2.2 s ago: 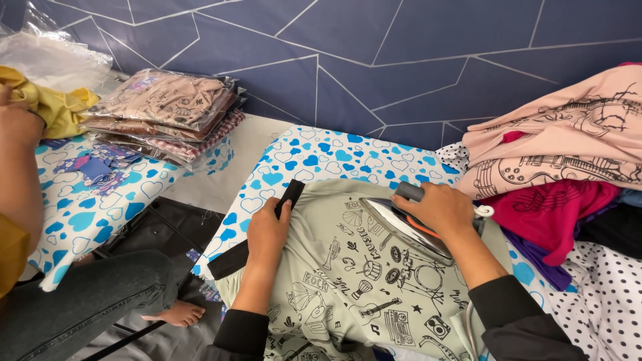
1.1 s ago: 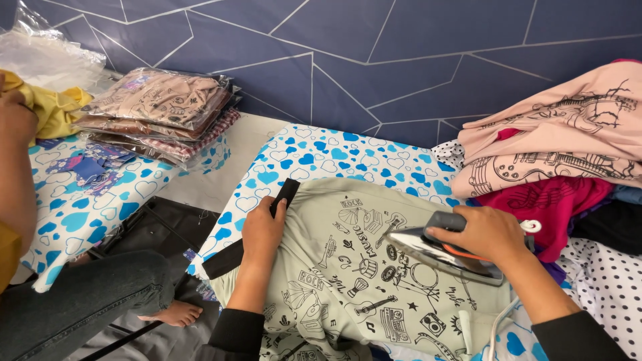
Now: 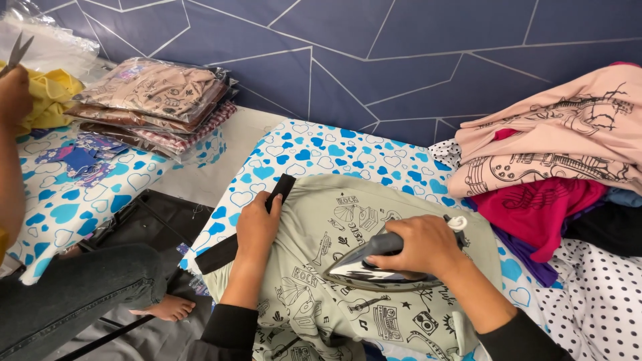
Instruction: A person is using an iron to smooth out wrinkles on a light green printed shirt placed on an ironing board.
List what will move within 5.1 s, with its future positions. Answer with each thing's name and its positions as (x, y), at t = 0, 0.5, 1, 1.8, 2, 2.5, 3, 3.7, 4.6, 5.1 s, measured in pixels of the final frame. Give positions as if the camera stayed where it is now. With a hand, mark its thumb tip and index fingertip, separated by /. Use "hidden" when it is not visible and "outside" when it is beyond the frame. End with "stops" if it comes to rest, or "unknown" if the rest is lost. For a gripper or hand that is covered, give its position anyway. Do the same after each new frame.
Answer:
clothes iron with grey handle: (393, 261) (372, 250) (359, 240) (359, 237) (364, 249) (365, 241) (368, 236) (375, 225) (434, 229) (399, 217)
right hand: (372, 264)/(393, 243) (349, 244)/(371, 229) (332, 230)/(355, 213) (330, 226)/(355, 210) (335, 238)/(362, 219) (336, 227)/(363, 212) (338, 221)/(367, 208) (346, 202)/(378, 195) (408, 199)/(441, 206) (370, 191)/(399, 194)

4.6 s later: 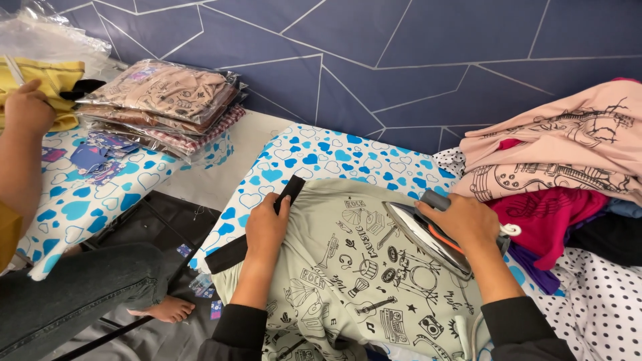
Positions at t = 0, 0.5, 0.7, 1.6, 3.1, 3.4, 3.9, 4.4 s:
clothes iron with grey handle: (439, 234) (405, 222) (379, 217) (421, 250) (389, 229) (420, 229) (431, 235) (436, 231)
left hand: (287, 198)/(280, 201) (287, 198)/(280, 201) (288, 198)/(280, 201) (290, 190)/(281, 202) (298, 181)/(294, 184) (298, 187)/(292, 186) (298, 187)/(293, 183) (299, 185)/(294, 179)
right hand: (415, 204)/(447, 212) (378, 195)/(405, 199) (350, 195)/(379, 194) (395, 227)/(423, 224) (362, 208)/(392, 204) (392, 203)/(423, 205) (402, 212)/(432, 207) (408, 207)/(439, 207)

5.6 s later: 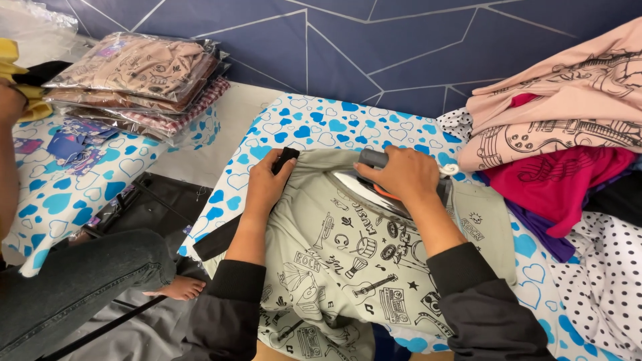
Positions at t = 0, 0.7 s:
right hand: (354, 169)/(388, 163) (353, 184)/(382, 172)

